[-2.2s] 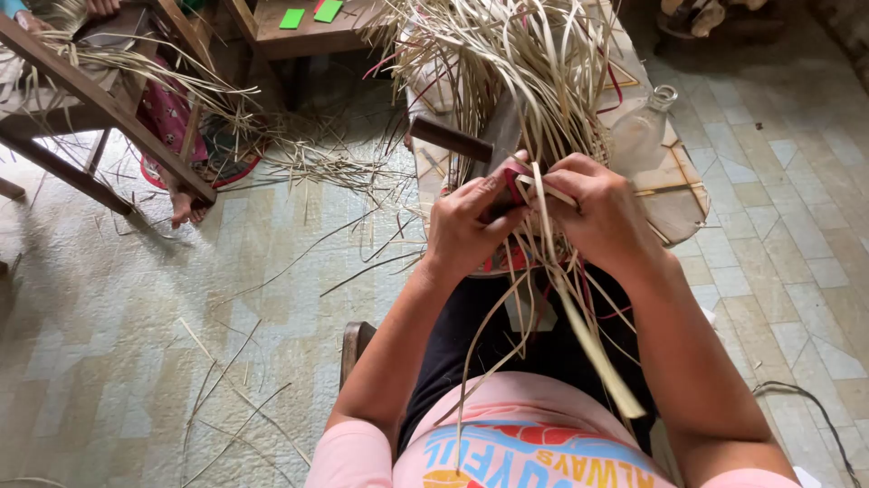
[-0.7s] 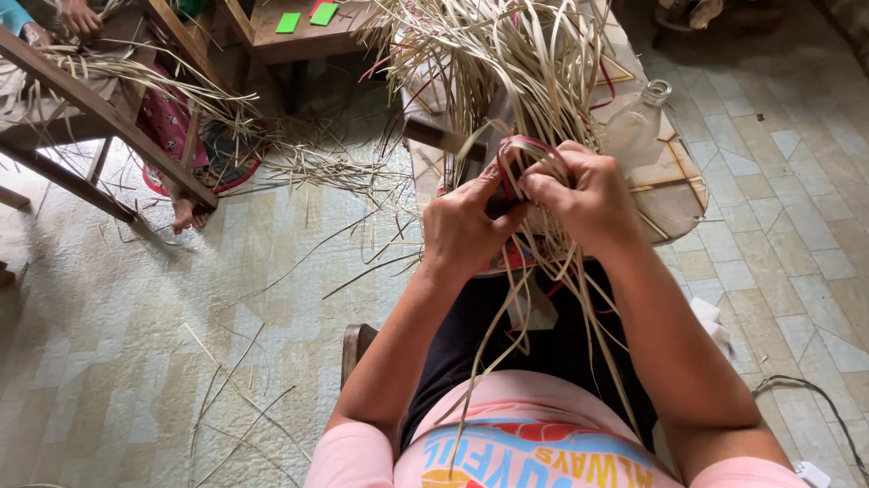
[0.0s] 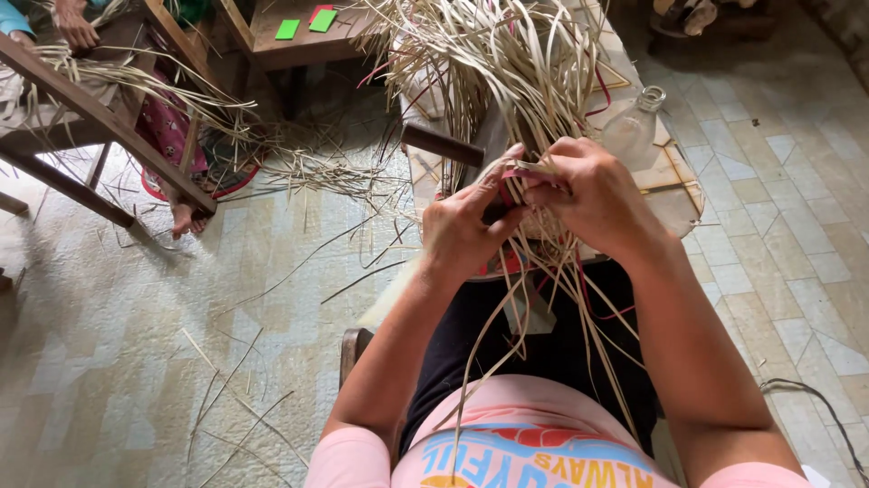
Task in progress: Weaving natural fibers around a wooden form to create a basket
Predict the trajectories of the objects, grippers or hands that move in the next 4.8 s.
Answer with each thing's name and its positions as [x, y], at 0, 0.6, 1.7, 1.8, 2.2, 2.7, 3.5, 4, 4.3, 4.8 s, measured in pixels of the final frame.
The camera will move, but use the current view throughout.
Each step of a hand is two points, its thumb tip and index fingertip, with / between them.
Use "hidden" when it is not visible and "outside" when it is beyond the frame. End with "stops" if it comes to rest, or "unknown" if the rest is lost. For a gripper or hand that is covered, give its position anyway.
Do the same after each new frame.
left hand: [533, 209]/[519, 145] [533, 213]/[508, 137] [526, 196]/[544, 124] [522, 196]/[545, 133] [536, 203]/[545, 118] [524, 206]/[503, 100] [536, 202]/[537, 114] [534, 200]/[542, 116] [529, 195]/[538, 115] [520, 199]/[535, 121]
right hand: [524, 193]/[534, 183] [563, 239]/[571, 203] [573, 197]/[585, 192] [561, 177]/[559, 170] [540, 176]/[543, 166] [542, 246]/[546, 218] [546, 219]/[561, 220] [547, 212]/[549, 209] [553, 198]/[544, 197] [581, 171]/[568, 154]

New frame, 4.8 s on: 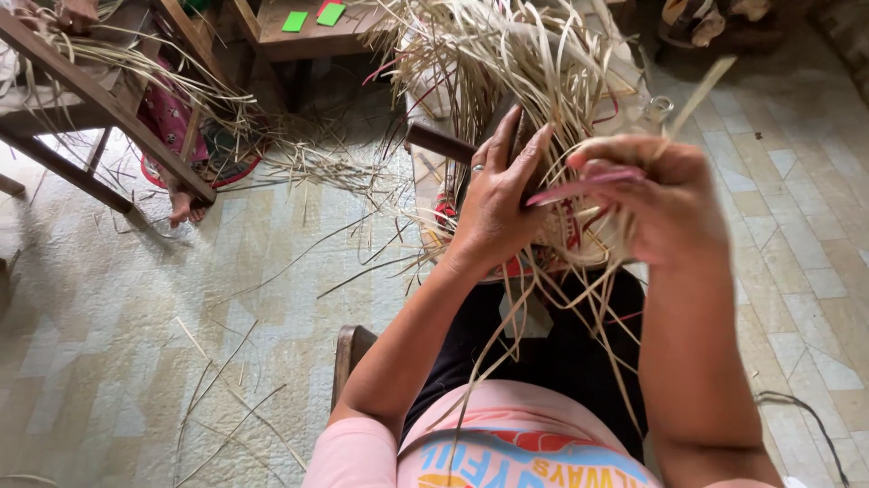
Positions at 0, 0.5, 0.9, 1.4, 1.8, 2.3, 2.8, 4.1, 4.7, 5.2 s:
left hand: [530, 205]/[550, 127] [547, 206]/[562, 125] [546, 204]/[544, 111] [541, 194]/[551, 104] [542, 192]/[553, 103] [537, 191]/[525, 89] [547, 190]/[583, 120] [555, 187]/[532, 99] [559, 195]/[518, 89] [557, 195]/[557, 116]
right hand: [598, 181]/[586, 163] [550, 173]/[559, 166] [580, 244]/[594, 224] [570, 235]/[572, 264] [578, 201]/[587, 224] [586, 167]/[582, 162] [561, 190]/[557, 162] [594, 209]/[592, 202] [583, 223]/[583, 220] [582, 215]/[586, 197]

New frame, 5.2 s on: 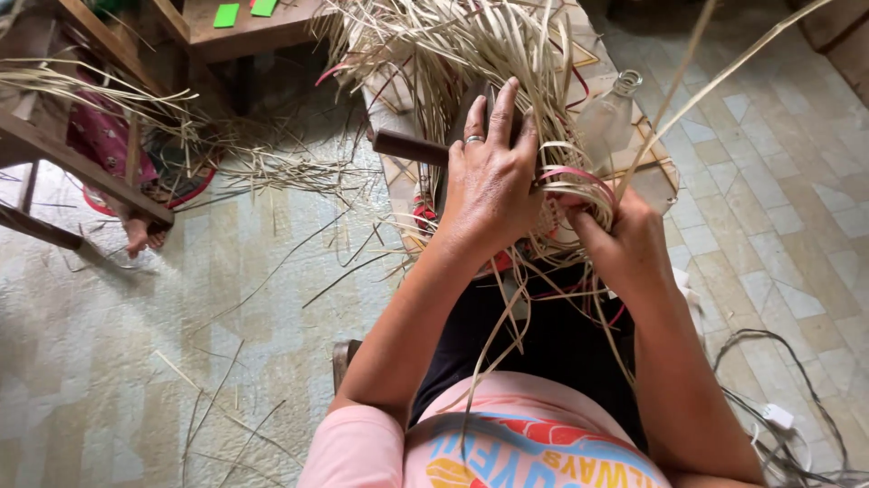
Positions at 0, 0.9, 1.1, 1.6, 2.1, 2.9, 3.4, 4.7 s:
partly woven basket of straw and pink fiber strips: [530, 146] [541, 144] stops
left hand: [540, 190]/[531, 108] [542, 192]/[532, 113] [541, 193]/[549, 109] [545, 193]/[568, 111] [550, 170]/[537, 75] [566, 188]/[531, 73] [548, 179]/[540, 83] [557, 175]/[543, 83]
right hand: [569, 210]/[570, 188] [553, 169]/[556, 178] [579, 184]/[606, 158] [560, 146]/[571, 147] [576, 162]/[565, 149] [580, 194]/[576, 195] [587, 166]/[600, 153] [562, 143]/[570, 136]

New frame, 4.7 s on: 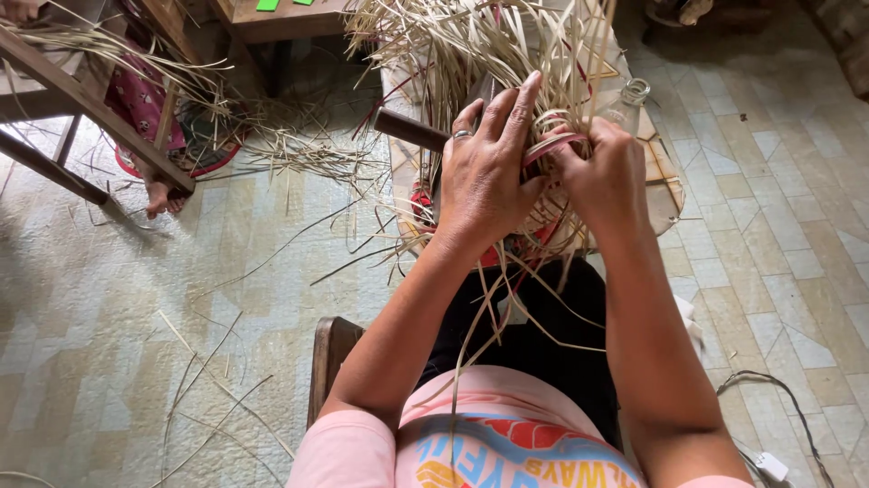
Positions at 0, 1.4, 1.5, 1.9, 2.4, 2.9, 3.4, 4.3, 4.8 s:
partly woven basket of straw and pink fiber strips: [535, 141] [536, 141] [533, 141] [521, 140] [511, 128] [508, 139] stops
left hand: [541, 172]/[531, 77] [535, 180]/[550, 99] [535, 172]/[557, 102] outside/[487, 35] [567, 155]/[558, 154] [551, 285]/[555, 286] [485, 132]/[490, 72] [457, 236]/[454, 227] [385, 208]/[377, 177]
right hand: [551, 143]/[561, 137] [558, 324]/[544, 278] [553, 241]/[522, 221] [566, 271]/[549, 262] [629, 178]/[624, 141] [549, 179]/[549, 167] [558, 177]/[552, 161] [478, 220]/[483, 220] [469, 202]/[470, 206]

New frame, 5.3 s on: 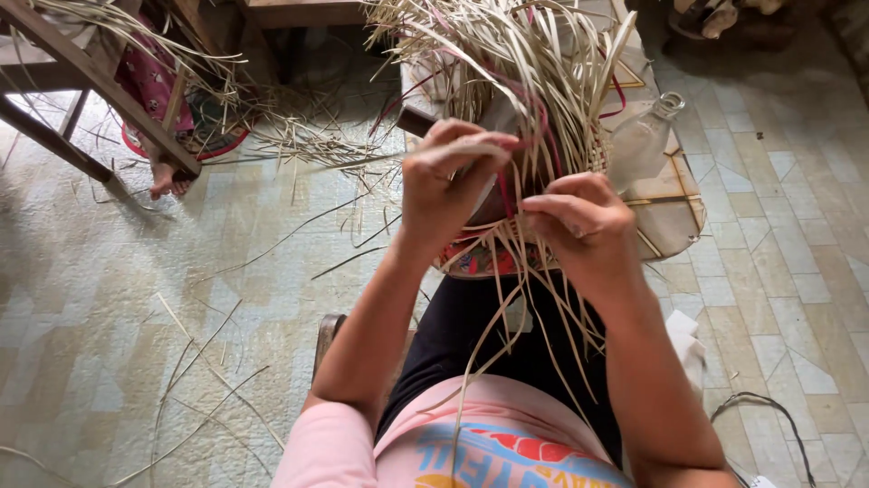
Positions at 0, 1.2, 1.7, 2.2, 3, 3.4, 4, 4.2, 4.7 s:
partly woven basket of straw and pink fiber strips: [540, 142] [528, 98] [528, 95] [527, 99] [537, 105] [542, 99] [542, 88] [543, 105] [552, 127]
left hand: [512, 155]/[513, 146] [467, 196]/[479, 189] [448, 47]/[452, 59] [473, 233]/[449, 221] [462, 230]/[457, 223] [463, 228]/[456, 225] [439, 231]/[449, 235] [530, 272]/[539, 267] [511, 140]/[525, 122]
right hand: [528, 212]/[527, 204] [489, 188]/[496, 181] [485, 180]/[491, 173] [476, 166]/[479, 146] [455, 200]/[478, 180] [457, 191]/[480, 176] [498, 231]/[486, 213] [593, 190]/[579, 176] [584, 190]/[585, 181]

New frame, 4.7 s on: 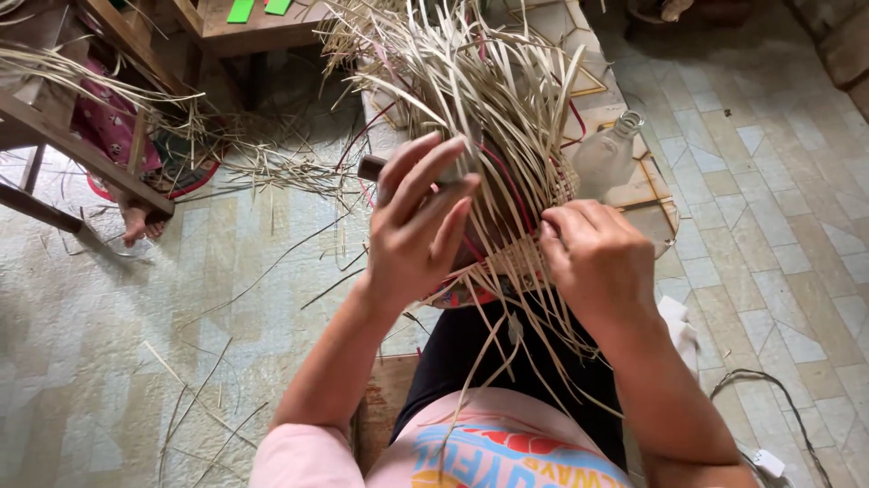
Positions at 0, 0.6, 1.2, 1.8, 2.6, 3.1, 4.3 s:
partly woven basket of straw and pink fiber strips: [509, 165] [504, 174] [511, 196] [508, 187] [531, 192] [504, 199] [501, 199]
left hand: [465, 198]/[476, 181] [511, 295]/[538, 278] [497, 318]/[496, 323] [466, 246]/[472, 230] [500, 277]/[507, 273] [582, 355]/[576, 361] [312, 208]/[313, 222]
right hand: [548, 225]/[548, 216] [542, 207]/[551, 207] [570, 235]/[573, 219] [541, 221]/[547, 217] [492, 303]/[500, 312] [553, 305]/[542, 299] [536, 232]/[533, 232]

